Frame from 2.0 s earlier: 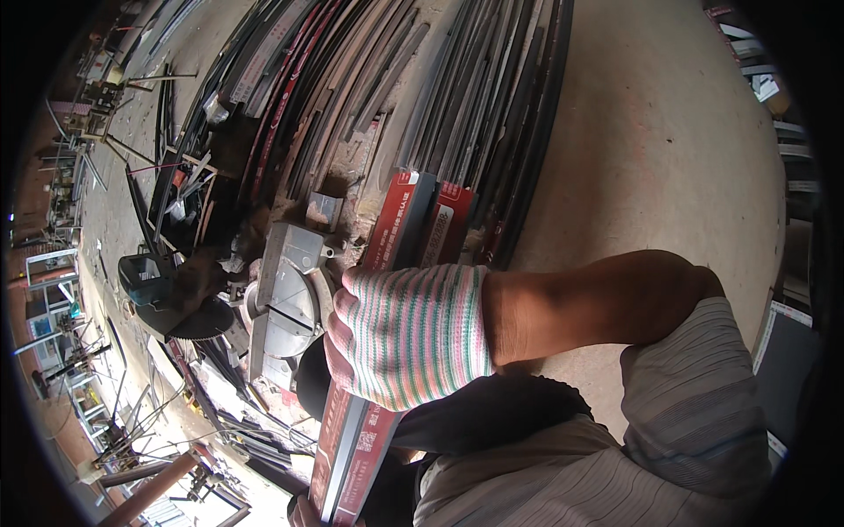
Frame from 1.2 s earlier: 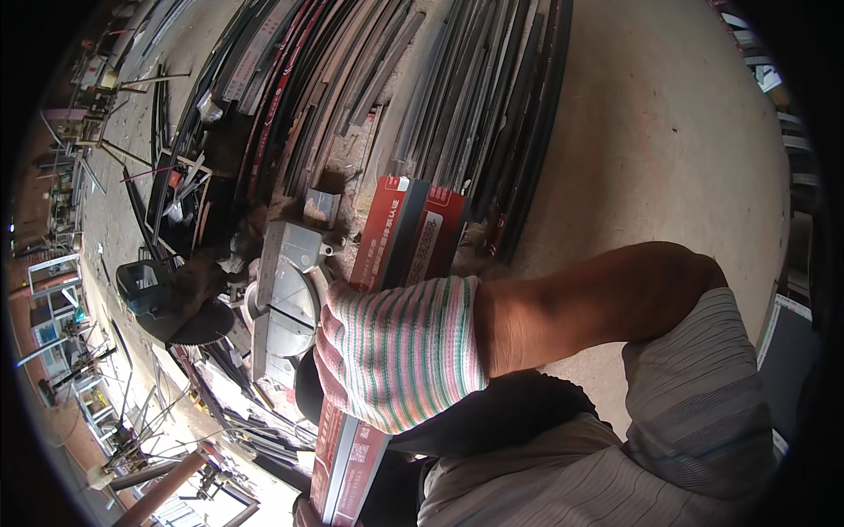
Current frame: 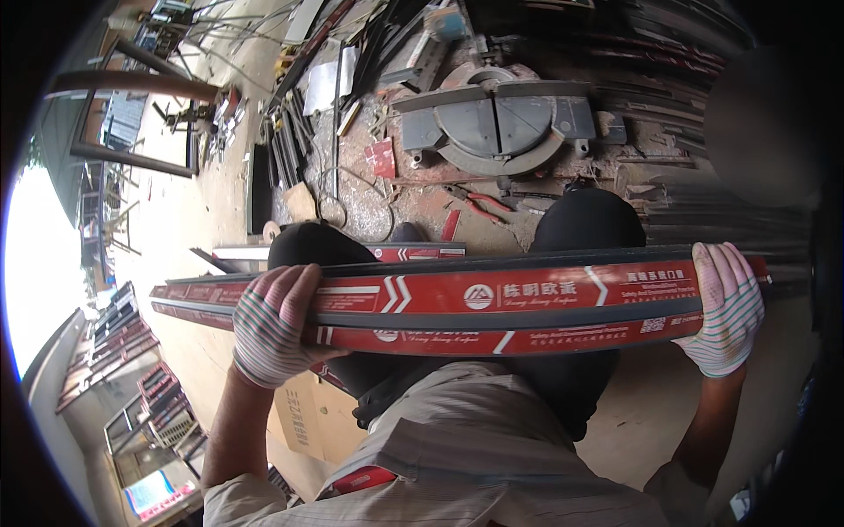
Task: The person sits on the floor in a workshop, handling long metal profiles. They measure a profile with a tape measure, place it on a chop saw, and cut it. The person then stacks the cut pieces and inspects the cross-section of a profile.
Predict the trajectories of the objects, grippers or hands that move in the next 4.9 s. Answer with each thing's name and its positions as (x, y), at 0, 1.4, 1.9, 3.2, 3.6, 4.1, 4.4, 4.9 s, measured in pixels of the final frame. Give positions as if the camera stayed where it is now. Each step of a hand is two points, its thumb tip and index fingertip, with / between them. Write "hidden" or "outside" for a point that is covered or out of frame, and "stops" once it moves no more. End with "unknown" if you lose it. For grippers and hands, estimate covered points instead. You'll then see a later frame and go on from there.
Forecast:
bundle of red and grey metal profiles: (455, 306) (329, 256) (395, 225) (441, 233) (460, 239) stops
left hand: (341, 345)/(315, 267) (347, 294)/(320, 253) (308, 286)/(285, 249) (283, 295)/(260, 267) stops
right hand: (663, 315)/(700, 246) (582, 277)/(554, 211) (709, 269)/(714, 230) (723, 260)/(721, 220) (730, 262)/(728, 221) (730, 260)/(727, 217) (733, 257)/(727, 215) (735, 254)/(729, 213)

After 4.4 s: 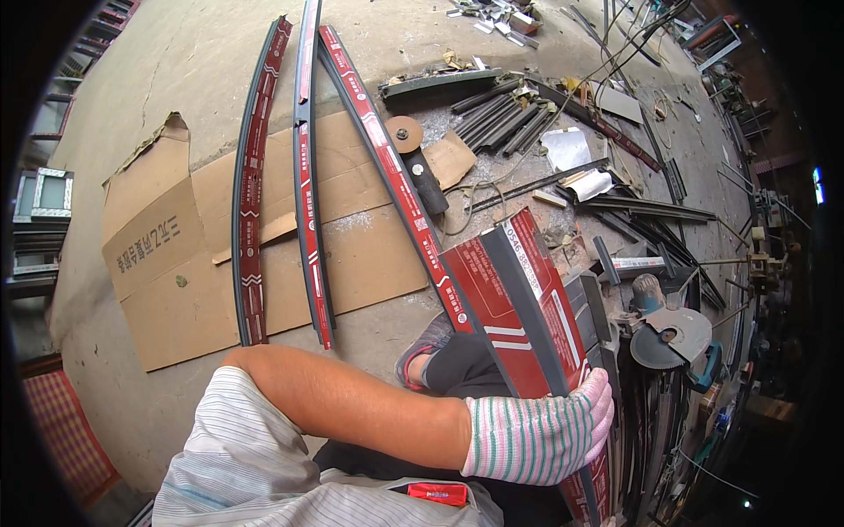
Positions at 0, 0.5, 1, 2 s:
bundle of red and grey metal profiles: (570, 441) (570, 442) (566, 431) (537, 387)
left hand: (569, 437)/(603, 409) (570, 434)/(603, 407) (573, 424)/(604, 399) (564, 437)/(600, 390)
right hand: outside/(612, 517) outside/(612, 517) (597, 523)/(613, 513) outside

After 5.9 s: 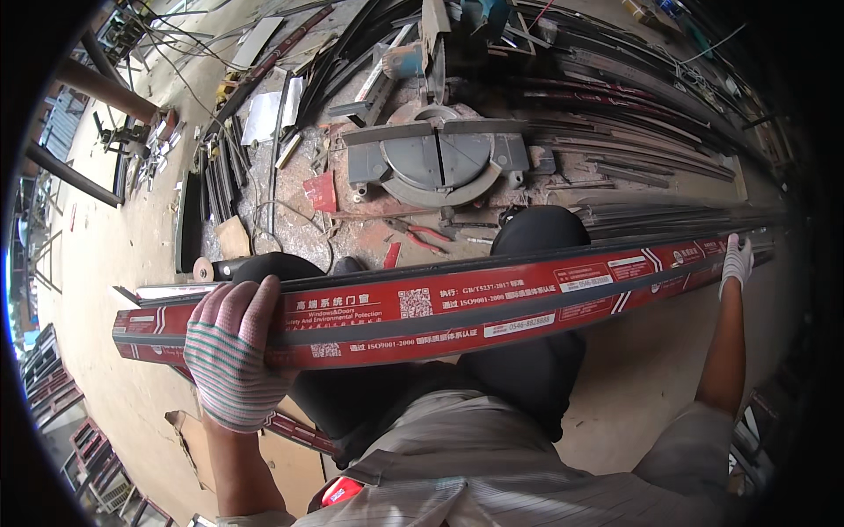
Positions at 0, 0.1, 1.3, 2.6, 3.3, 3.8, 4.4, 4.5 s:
bundle of red and grey metal profiles: (494, 303) (478, 306) (320, 280) (279, 256) (277, 265) (277, 274) (287, 252) (287, 263)
left hand: (288, 349)/(266, 282) (289, 333)/(266, 281) (281, 279)/(289, 253) (143, 236)/(165, 214) (154, 239)/(173, 223) (150, 241)/(166, 223) (164, 229)/(179, 212) (166, 233)/(182, 215)
right hand: (736, 227)/(745, 232) (726, 205)/(731, 199) (477, 300)/(483, 250) (388, 279)/(403, 236) (298, 259)/(352, 215) (242, 248)/(286, 228) (184, 230)/(232, 208) (188, 232)/(232, 210)

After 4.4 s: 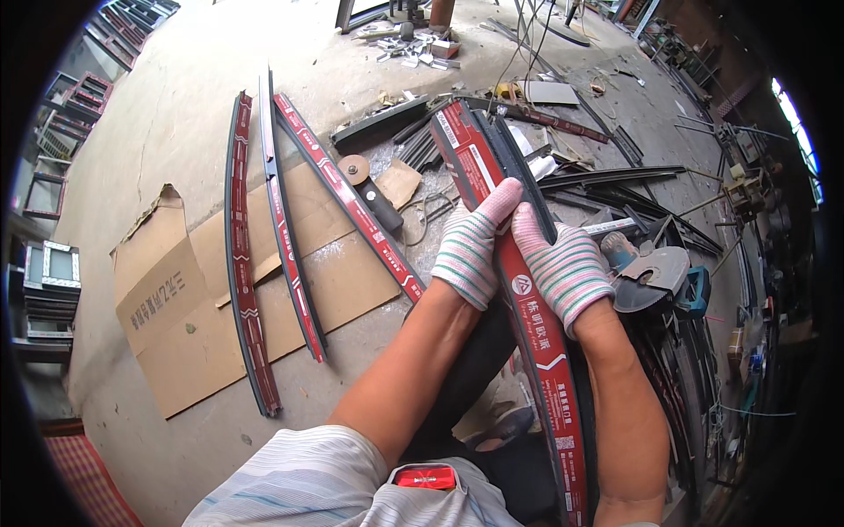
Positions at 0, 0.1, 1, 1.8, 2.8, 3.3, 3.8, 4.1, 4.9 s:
bundle of red and grey metal profiles: (547, 336) (529, 333) (526, 319) (527, 322) (552, 316) (620, 340) (588, 302) (569, 304) (560, 269)
left hand: (494, 186)/(505, 192) (488, 187)/(498, 193) (488, 166)/(496, 169) (483, 170)/(484, 169) (543, 207)/(533, 200) (618, 149)/(615, 126) unknown
right hand: (501, 212)/(511, 237) (495, 214)/(506, 235) (499, 184)/(502, 217) (505, 189)/(513, 217) (575, 296)/(547, 316) (658, 285)/(622, 308) (623, 266)/(591, 269) (586, 254)/(565, 260) (582, 291)/(573, 297)

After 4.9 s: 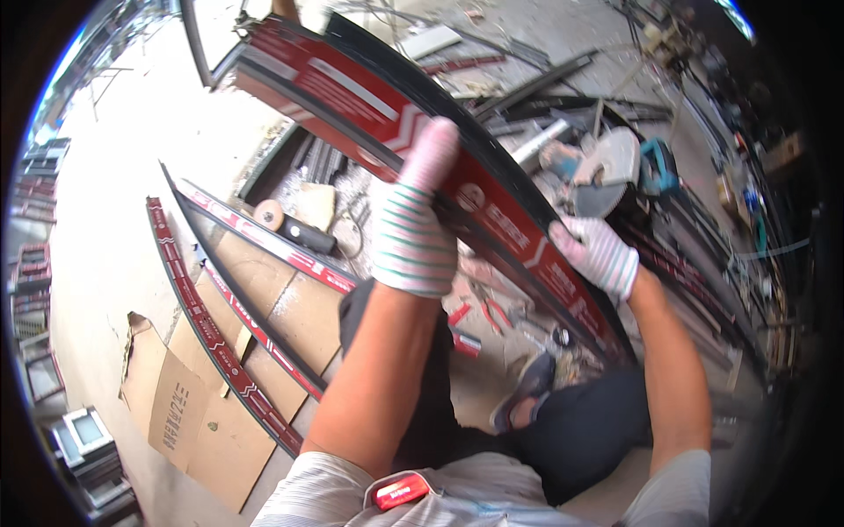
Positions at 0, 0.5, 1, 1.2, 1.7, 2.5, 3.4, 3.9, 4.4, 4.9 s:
bundle of red and grey metal profiles: (501, 224) (475, 204) (451, 191) (451, 189) (469, 197) (477, 201) (483, 207) (473, 206) (485, 197) (476, 176)
left hand: (449, 134)/(440, 119) (454, 134)/(444, 130) (451, 137)/(434, 134) (460, 133)/(446, 129) (476, 143)/(459, 137) (479, 136)/(463, 129) (464, 139)/(451, 135) (446, 135)/(435, 134) (443, 125)/(433, 124) (417, 103)/(436, 121)
right hand: (545, 231)/(543, 238) (408, 32)/outside unknown

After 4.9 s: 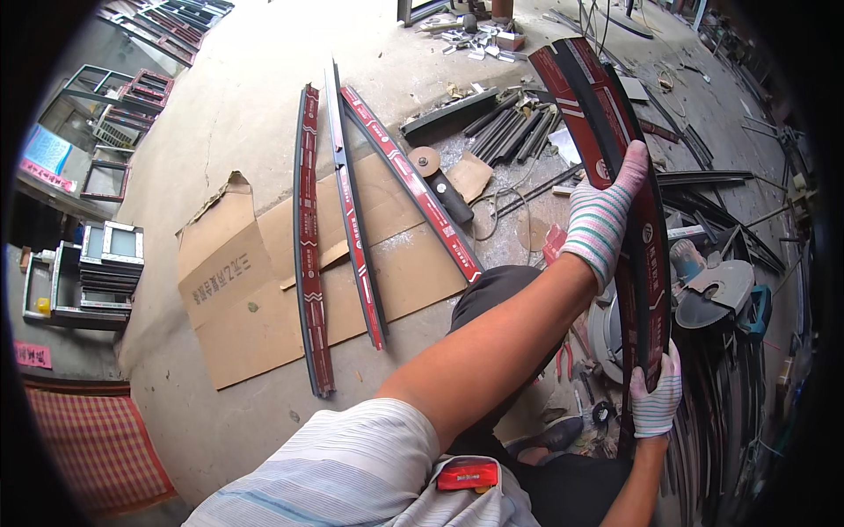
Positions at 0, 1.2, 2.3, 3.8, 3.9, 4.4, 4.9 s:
bundle of red and grey metal profiles: (636, 231) (600, 243) (542, 280) (515, 268) stops
single red and grey metal profile: hidden (638, 231) (622, 249) (621, 253) (615, 250) (607, 251) (515, 238)
left hand: (639, 147)/(633, 168) (619, 220)/(612, 218) (557, 268)/(538, 278) (499, 204)/(480, 212) (497, 203)/(479, 213) (464, 201)/(469, 215) (458, 199)/(450, 200)
right hand: (640, 372)/(663, 352) (641, 360)/(656, 356) (636, 382)/(649, 375) (625, 399)/(640, 385) (624, 397)/(639, 383) (616, 385)/(625, 381) (529, 318)/(553, 312)

